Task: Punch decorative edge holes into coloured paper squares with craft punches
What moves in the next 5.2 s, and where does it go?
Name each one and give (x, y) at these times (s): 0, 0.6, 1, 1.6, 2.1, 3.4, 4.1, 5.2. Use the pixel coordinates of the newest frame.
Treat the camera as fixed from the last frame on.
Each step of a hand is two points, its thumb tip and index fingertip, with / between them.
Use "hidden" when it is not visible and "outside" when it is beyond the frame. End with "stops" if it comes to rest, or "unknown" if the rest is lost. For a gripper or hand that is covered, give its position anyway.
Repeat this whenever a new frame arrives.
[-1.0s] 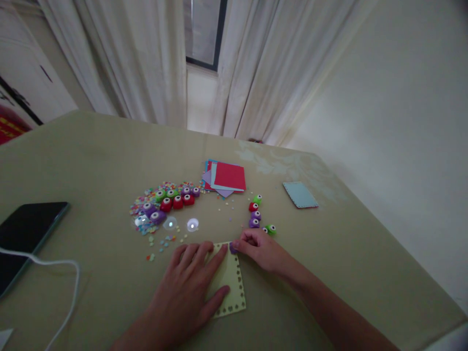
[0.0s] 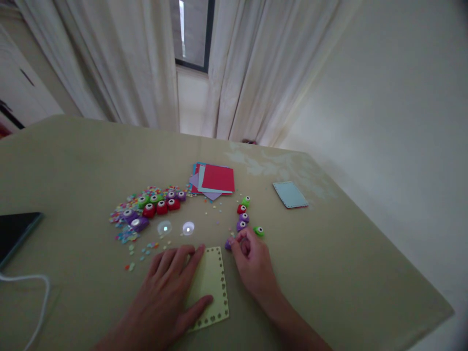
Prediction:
yellow paper square with punched edges: (208, 287) (205, 295) (206, 275) (211, 265) (216, 265) (249, 241) (289, 198) (202, 273)
small purple craft punch: (230, 244) (234, 235) stops
stack of punched paper squares: (290, 194) (290, 194) (290, 194) (290, 194) (290, 194) (290, 194) (291, 200) (202, 269)
left hand: (205, 290)/(205, 250) (199, 279)/(203, 262) (197, 258)/(192, 249) (198, 252)/(187, 254) (197, 254)/(191, 259) (182, 252)/(184, 241) (194, 256)/(193, 249) (198, 269)/(199, 259)
right hand: (231, 240)/(234, 248) (218, 274)/(210, 252) (224, 251)/(230, 259) (233, 247)/(235, 253) (233, 248)/(235, 254) (268, 231)/(264, 231) (292, 187)/(294, 187) (222, 267)/(223, 255)

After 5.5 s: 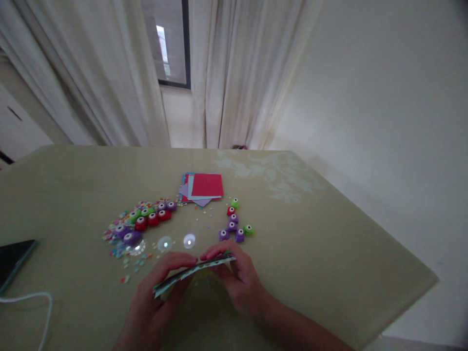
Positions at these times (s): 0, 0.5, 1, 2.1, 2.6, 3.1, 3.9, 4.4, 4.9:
yellow paper square with punched edges: (194, 273) (192, 273) hidden (275, 190) (301, 176) (287, 189) stops
stack of punched paper squares: (194, 270) (192, 265) hidden (275, 189) (302, 174) (287, 191) stops
red paper square: (207, 185) (207, 185) (207, 185) (207, 185) (207, 185) (207, 185) (206, 183) (205, 189) (186, 278)
left hand: (192, 269)/(194, 262) (187, 264)/(191, 256) (190, 264)/(191, 255) (185, 259)/(188, 252) (186, 260)/(191, 253) (186, 260)/(193, 250) (189, 264)/(196, 250) (189, 260)/(195, 243) (186, 262)/(187, 264)

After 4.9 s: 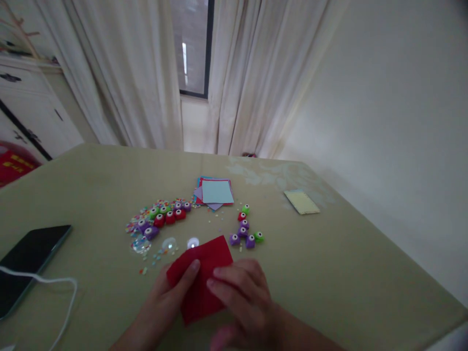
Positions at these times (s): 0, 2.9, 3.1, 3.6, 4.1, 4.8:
red paper square: (203, 278) (220, 270) (217, 264) (216, 276) (212, 281) (227, 263)
left hand: (203, 261)/(200, 266) (203, 272)/(204, 262) (207, 266)/(204, 266) (202, 263)/(200, 278) (204, 266)/(203, 269) (169, 235)/(164, 240)
right hand: (198, 344)/(201, 292) (231, 257)/(226, 258) (235, 251)/(230, 257) (231, 258)/(226, 272) (225, 269)/(230, 283) (239, 251)/(236, 265)

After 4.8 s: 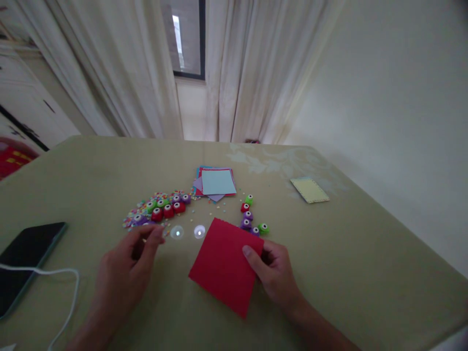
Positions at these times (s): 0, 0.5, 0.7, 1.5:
red paper square: (227, 265) (207, 280) (207, 275) (207, 275)
large purple craft punch: (150, 229) (150, 229) (213, 275) (230, 308)
left hand: (165, 231)/(162, 235) (152, 230)/(149, 225) (191, 272)/(199, 258) outside/(232, 280)
right hand: (242, 247)/(239, 260) (230, 256)/(240, 262) (223, 281)/(229, 258) outside/(217, 303)

